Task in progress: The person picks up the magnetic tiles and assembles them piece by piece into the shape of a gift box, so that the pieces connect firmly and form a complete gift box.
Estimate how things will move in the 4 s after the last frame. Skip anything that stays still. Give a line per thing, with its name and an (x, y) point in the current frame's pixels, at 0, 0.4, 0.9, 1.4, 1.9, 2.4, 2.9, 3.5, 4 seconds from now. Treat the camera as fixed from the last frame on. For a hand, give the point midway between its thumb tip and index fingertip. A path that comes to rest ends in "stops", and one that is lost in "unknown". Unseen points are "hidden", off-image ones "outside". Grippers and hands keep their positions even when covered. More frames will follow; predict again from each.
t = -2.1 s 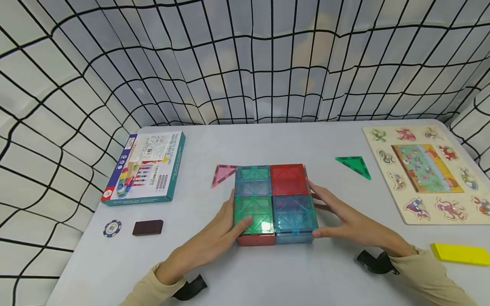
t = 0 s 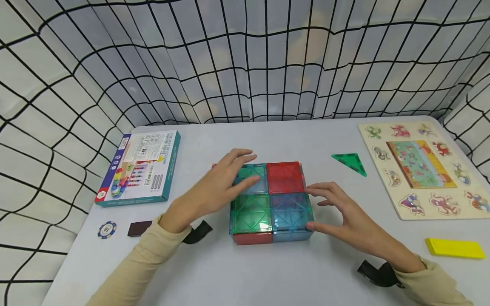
pink triangular magnetic tile: (218, 171) (219, 171) (219, 170) (219, 160) (243, 190) stops
green triangular magnetic tile: (352, 162) (352, 162) (349, 161) (349, 161) (350, 161) (343, 168) (296, 186) stops
left hand: (249, 170) (225, 156) (211, 171) (208, 165) (237, 194) (236, 193) (232, 193) (234, 194) (219, 206)
right hand: (295, 209) (325, 167) (333, 160) (334, 163) (338, 161) (334, 166) (288, 189) (282, 192) (318, 190)

